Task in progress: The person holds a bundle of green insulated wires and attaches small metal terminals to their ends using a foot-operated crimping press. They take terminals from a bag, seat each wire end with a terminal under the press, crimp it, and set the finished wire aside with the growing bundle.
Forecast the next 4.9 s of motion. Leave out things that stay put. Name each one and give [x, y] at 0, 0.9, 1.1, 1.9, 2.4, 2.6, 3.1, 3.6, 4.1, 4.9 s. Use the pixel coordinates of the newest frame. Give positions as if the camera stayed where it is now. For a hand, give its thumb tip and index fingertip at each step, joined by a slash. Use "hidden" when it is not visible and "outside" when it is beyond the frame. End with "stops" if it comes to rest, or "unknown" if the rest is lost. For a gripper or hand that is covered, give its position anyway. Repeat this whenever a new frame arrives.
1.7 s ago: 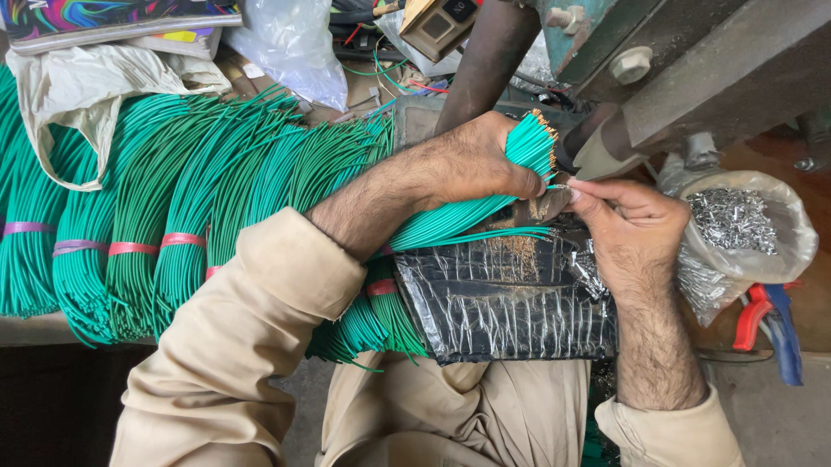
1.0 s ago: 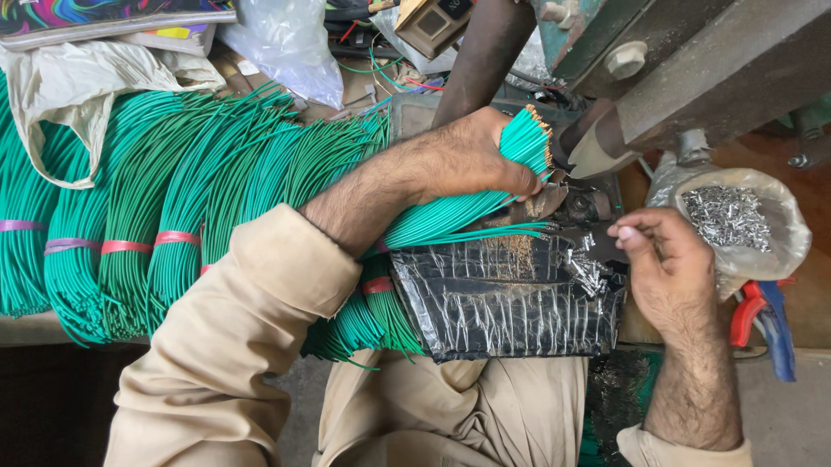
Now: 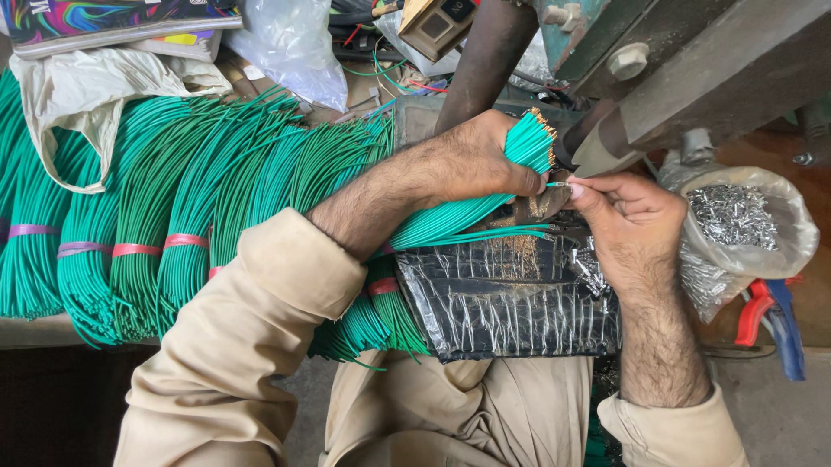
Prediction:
small metal terminal: hidden [621, 211] [574, 189] [575, 203] hidden hidden hidden hidden hidden hidden
small metal terminal: hidden hidden hidden hidden [600, 240] [623, 231] [570, 183] [563, 185] hidden hidden
right hand: [575, 192]/[577, 180] [630, 208]/[630, 200] [599, 190]/[600, 183] [586, 213]/[587, 198] [605, 251]/[610, 241] [629, 226]/[621, 209] [580, 189]/[581, 180] [573, 194]/[574, 181] [596, 259]/[589, 241] [603, 259]/[607, 248]

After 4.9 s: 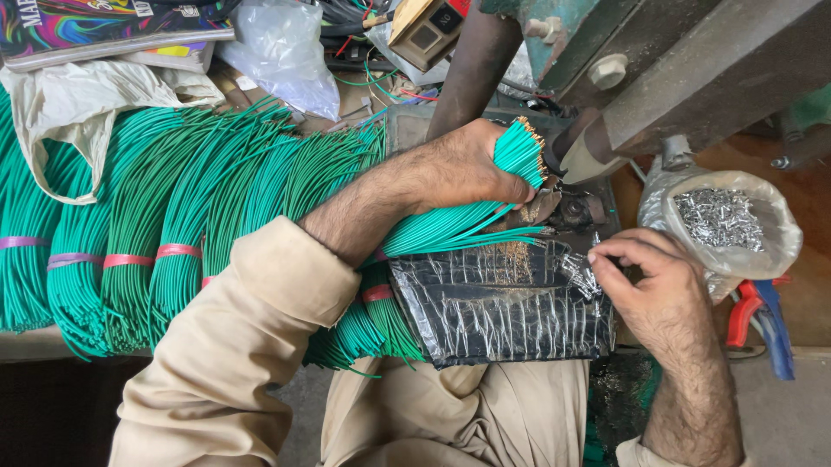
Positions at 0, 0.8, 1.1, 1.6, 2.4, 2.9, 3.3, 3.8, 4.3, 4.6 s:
small metal terminal: [591, 257] [590, 200] [557, 190] [557, 187] [563, 208] hidden hidden hidden hidden hidden
small metal terminal: hidden hidden hidden hidden hidden [601, 232] [583, 231] hidden hidden hidden
small metal terminal: hidden hidden hidden hidden hidden hidden hidden hidden [586, 214] [564, 190]
right hand: [593, 262]/[597, 251] [600, 205]/[599, 196] [567, 191]/[568, 185] [576, 192]/[570, 186] [579, 216]/[579, 201] [612, 227]/[612, 208] [594, 230]/[596, 214] [595, 250]/[597, 233] [599, 208]/[601, 198] [575, 194]/[572, 187]

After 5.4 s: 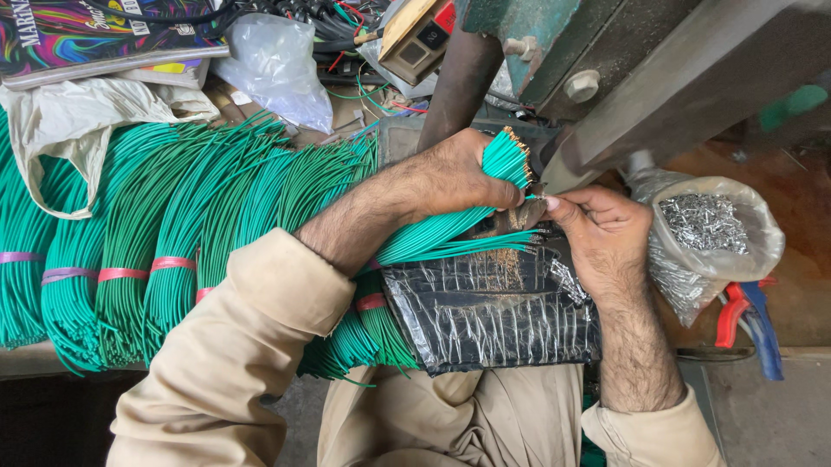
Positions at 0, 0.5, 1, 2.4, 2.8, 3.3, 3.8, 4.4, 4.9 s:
small metal terminal: hidden hidden hidden hidden [587, 228] [546, 199] [548, 198] hidden hidden
right hand: [551, 204]/[552, 198] [569, 247]/[565, 233] [601, 217]/[597, 209] [581, 265]/[576, 252] [598, 225]/[595, 215] [556, 203]/[556, 193] [557, 212]/[558, 196] [583, 256]/[582, 245] [581, 206]/[578, 197]

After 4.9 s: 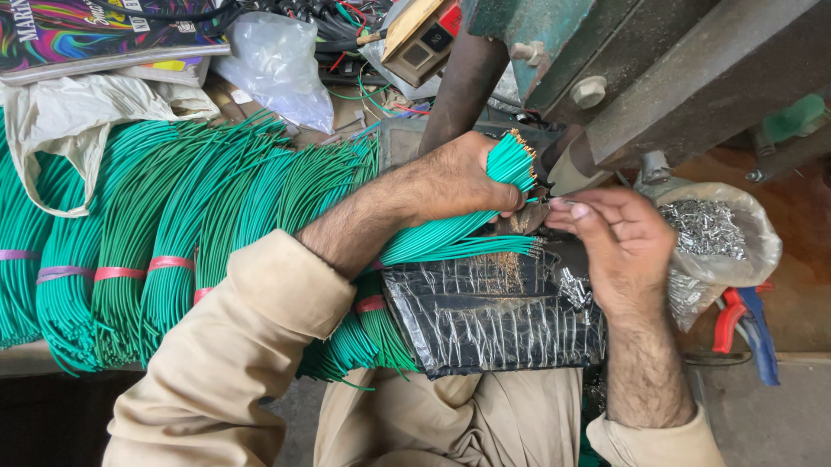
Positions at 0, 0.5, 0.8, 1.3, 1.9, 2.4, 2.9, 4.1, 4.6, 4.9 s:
small metal terminal: [567, 204] [541, 201] [541, 201] hidden hidden hidden hidden hidden hidden hidden
right hand: [581, 210]/[578, 201] [554, 209]/[553, 199] [552, 213]/[550, 203] [672, 90]/[674, 81] [602, 46]/[604, 38] [600, 46]/[600, 39] [596, 44]/[596, 34] [597, 49]/[596, 42] [609, 47]/[607, 40] [618, 59]/[616, 51]

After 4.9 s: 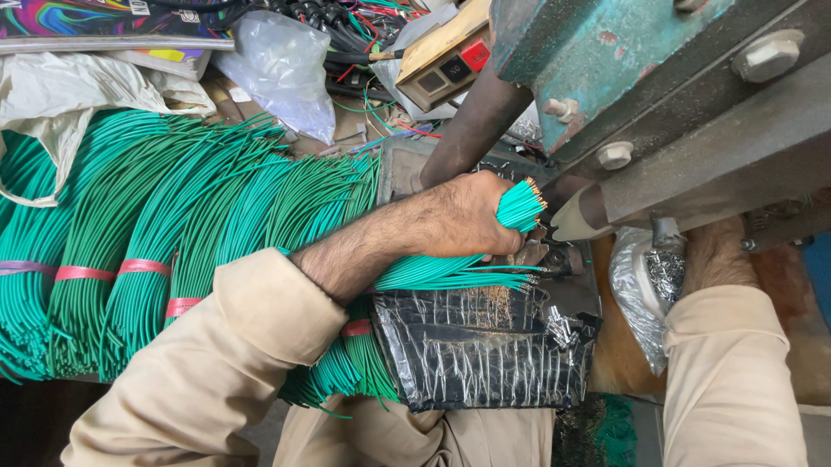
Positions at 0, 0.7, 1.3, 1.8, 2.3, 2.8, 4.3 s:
small metal terminal: hidden hidden hidden hidden [560, 308] [546, 237] hidden
right hand: [616, 105]/[614, 97] [619, 107]/[617, 99] [608, 97]/[607, 88] [612, 287]/[603, 273] [568, 307]/[579, 302] [555, 243]/[553, 236] [562, 284]/[562, 271]

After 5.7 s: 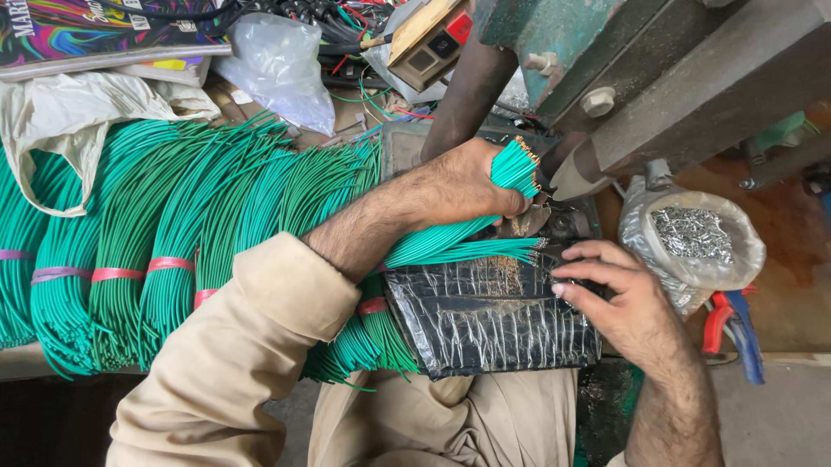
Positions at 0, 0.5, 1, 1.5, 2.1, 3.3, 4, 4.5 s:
small metal terminal: hidden [577, 222] [545, 207] [545, 205] hidden hidden hidden hidden
small metal terminal: hidden hidden hidden hidden hidden hidden [577, 220] [543, 210]
right hand: [564, 282]/[562, 267] [582, 223]/[575, 213] [553, 213]/[552, 203] [555, 220]/[556, 206] [578, 265]/[579, 257] [560, 233]/[561, 217] [588, 220]/[589, 214] [553, 216]/[552, 205]

